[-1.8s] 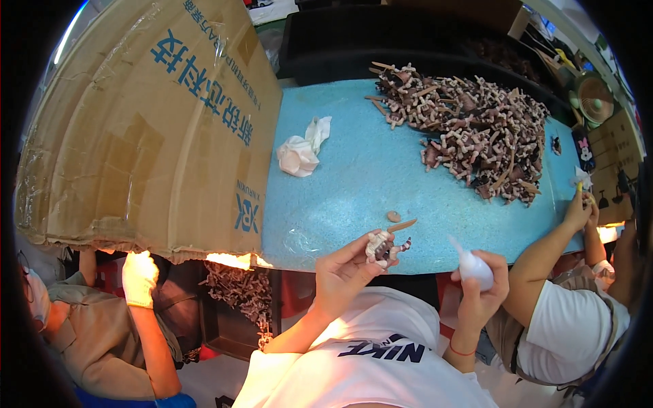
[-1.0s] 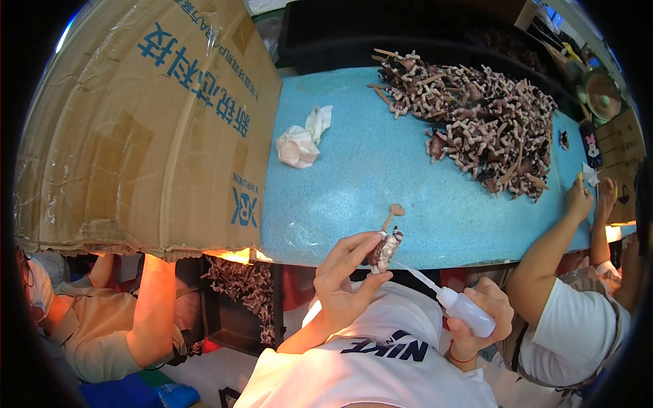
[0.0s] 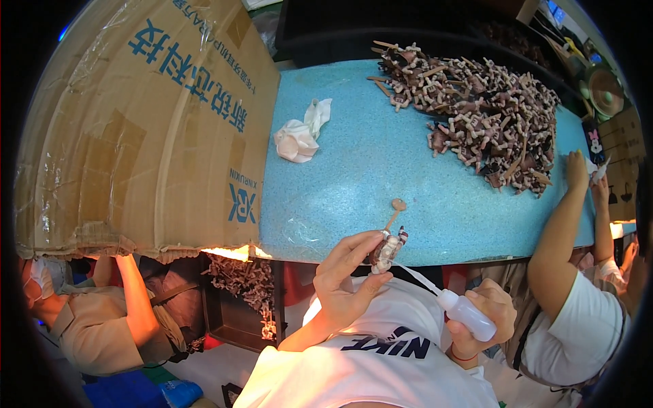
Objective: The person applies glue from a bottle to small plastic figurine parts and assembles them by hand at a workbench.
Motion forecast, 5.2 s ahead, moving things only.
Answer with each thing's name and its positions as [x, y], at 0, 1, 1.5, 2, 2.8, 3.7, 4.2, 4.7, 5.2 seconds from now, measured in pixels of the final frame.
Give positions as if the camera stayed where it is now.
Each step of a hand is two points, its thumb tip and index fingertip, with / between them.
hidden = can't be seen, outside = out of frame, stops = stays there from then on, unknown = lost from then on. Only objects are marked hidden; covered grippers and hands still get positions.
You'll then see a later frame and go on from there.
plastic figurine with sword: [385, 252] [385, 258] [385, 260] [385, 260] [386, 259] [387, 262] [387, 261] [386, 262] [330, 226]
translucent glue bottle: [467, 315] [477, 318] [481, 314] [479, 315] [470, 325] [471, 320] [471, 319] [486, 311] [464, 210]
left hand: [391, 274]/[378, 235] [389, 284]/[376, 243] [387, 287]/[375, 244] [385, 287]/[375, 244] [388, 285]/[376, 242] [384, 285]/[378, 242] [383, 286]/[377, 242] [384, 286]/[380, 240] [314, 246]/[327, 212]
right hand: [437, 324]/[469, 296] [431, 329]/[467, 300] [435, 327]/[473, 297] [435, 329]/[473, 299] [432, 339]/[467, 308] [434, 334]/[468, 304] [432, 335]/[466, 305] [457, 328]/[487, 296] [450, 218]/[461, 201]

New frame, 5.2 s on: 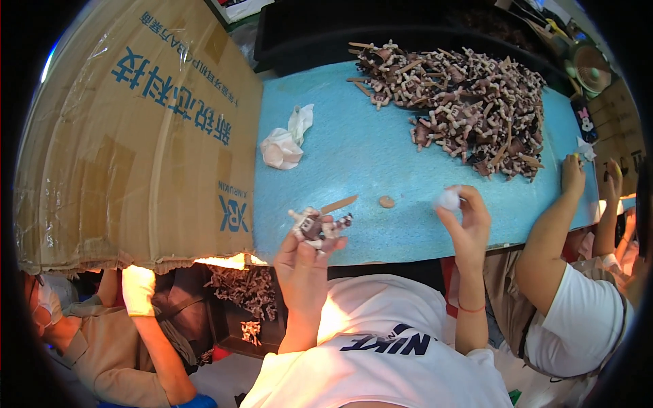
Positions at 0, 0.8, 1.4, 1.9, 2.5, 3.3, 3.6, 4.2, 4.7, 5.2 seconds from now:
plastic figurine with sword: [316, 228] [330, 231] [362, 246] [369, 251] [372, 251] [372, 256] [373, 258] [376, 254] [381, 251] [392, 256]
translucent glue bottle: [449, 201] [432, 191] stops
small tan oval plastic part: [387, 202] [400, 230] [410, 255] [394, 265] [388, 260] [388, 264] [388, 269] [391, 264] hidden hidden
left hand: [302, 250]/[314, 215] [317, 250]/[325, 216] [367, 264]/[355, 239] [369, 265]/[363, 243] [374, 268]/[370, 243] [375, 273]/[369, 245] [378, 279]/[371, 250] [380, 273]/[378, 245] [377, 275]/[387, 242] [389, 283]/[400, 251]
right hand: [439, 211]/[449, 192] [397, 211]/[390, 200] [412, 259]/[406, 231] [401, 265]/[396, 250] [397, 259]/[398, 249] [395, 261]/[398, 254] [396, 264]/[399, 257] [396, 264]/[396, 256] [402, 264]/[401, 255] [414, 272]/[414, 260]

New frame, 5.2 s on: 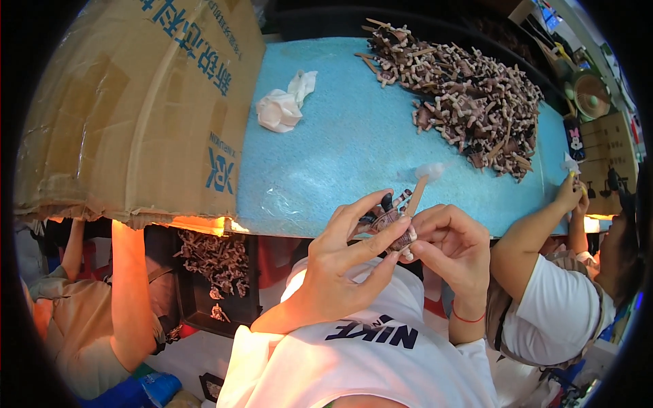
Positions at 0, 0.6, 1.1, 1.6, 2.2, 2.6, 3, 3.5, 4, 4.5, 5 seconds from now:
plastic figurine with sword: [395, 228] [400, 227] [403, 229] [393, 220] [394, 220] [397, 226] [403, 229] [401, 239] [404, 245] [409, 242] [414, 244]
left hand: [389, 258]/[406, 224] [390, 253]/[403, 201] [389, 257]/[407, 209] [385, 242]/[390, 195] [349, 209]/[400, 204] [358, 208]/[402, 209] [375, 225]/[412, 218] [406, 267]/[405, 213] [404, 270]/[414, 221] [408, 270]/[418, 217] [396, 276]/[426, 227]
right hand: [415, 248]/[417, 236] [410, 247]/[413, 201] [414, 247]/[415, 199] [405, 235]/[404, 195] [403, 247]/[426, 214] [403, 252]/[426, 225] [404, 252]/[430, 226] [411, 267]/[435, 204] [412, 264]/[425, 210] [419, 258]/[440, 198] [420, 265]/[466, 187]

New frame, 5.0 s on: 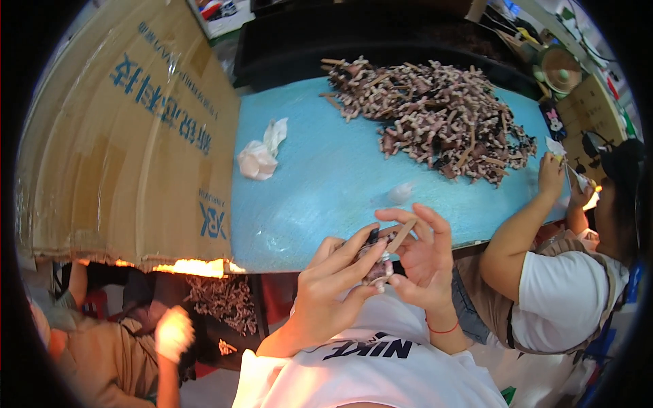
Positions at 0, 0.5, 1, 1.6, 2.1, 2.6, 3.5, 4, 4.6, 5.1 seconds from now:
plastic figurine with sword: [377, 263] [373, 264] [375, 263] [377, 259] [378, 267] [388, 262] [396, 267] [398, 276] [343, 297] [217, 316]
left hand: [371, 294]/[385, 246] [367, 286]/[377, 248] [378, 279]/[374, 244] [376, 276]/[369, 242] [374, 279]/[375, 245] [381, 282]/[387, 246] [360, 252]/[399, 250] [359, 259]/[405, 259] [324, 300]/[351, 277] [212, 321]/[214, 316]
right hand: [388, 281]/[415, 203] [380, 285]/[404, 210] [381, 279]/[406, 208] [381, 277]/[402, 204] [385, 280]/[408, 207] [404, 282]/[439, 206] [395, 288]/[423, 221] [401, 296]/[425, 239] [360, 314]/[381, 243] [355, 277]/[347, 237]

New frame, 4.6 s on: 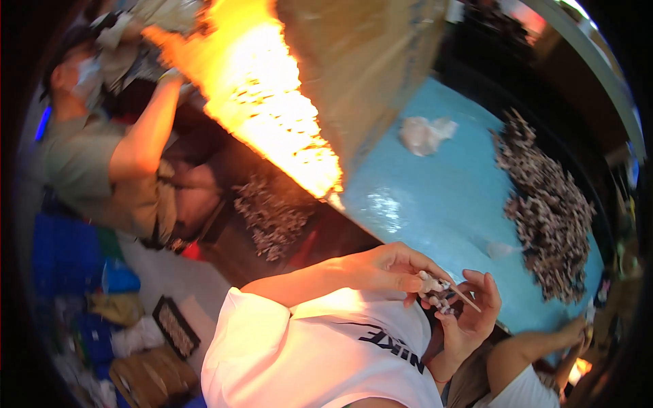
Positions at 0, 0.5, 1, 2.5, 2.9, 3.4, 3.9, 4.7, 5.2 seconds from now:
plastic figurine with sword: [437, 293] [261, 222] hidden hidden hidden hidden hidden hidden hidden
left hand: [428, 285]/[449, 282] [253, 222]/[256, 219] [275, 249]/[277, 240] [325, 135]/[331, 120] [325, 127]/[325, 121] [328, 127]/[331, 125] [328, 126]/[328, 128] [287, 152]/[290, 147] [303, 139]/[300, 137]
right hand: [431, 316]/[487, 274] [430, 284]/[455, 250] [428, 282]/[446, 251] [414, 283]/[415, 261] [417, 286]/[420, 265] [418, 286]/[419, 264] [419, 287]/[421, 265] [415, 288]/[418, 267] [414, 293]/[416, 272]

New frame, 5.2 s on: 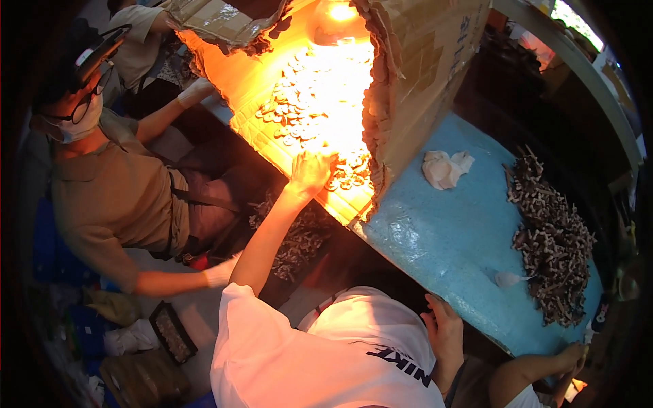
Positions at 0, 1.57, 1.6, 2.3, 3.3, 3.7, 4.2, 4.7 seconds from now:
translucent glue bottle: [507, 278] [507, 278] [507, 278] [501, 277] [515, 333] [509, 350] stops
plastic figurine with sword: hidden hidden hidden [483, 209] [470, 272] [472, 279] stops
left hand: [328, 162]/[326, 160] [508, 240]/[518, 245] [508, 240]/[518, 245] [481, 212]/[485, 202] [463, 284]/[472, 259] [461, 291]/[477, 269] stops
right hand: [427, 317]/[430, 298] [492, 289]/[512, 274] [492, 288]/[512, 274] [491, 281]/[500, 276] [510, 338]/[507, 329] [494, 360]/[506, 349] [483, 353]/[504, 346] [480, 353]/[504, 345]

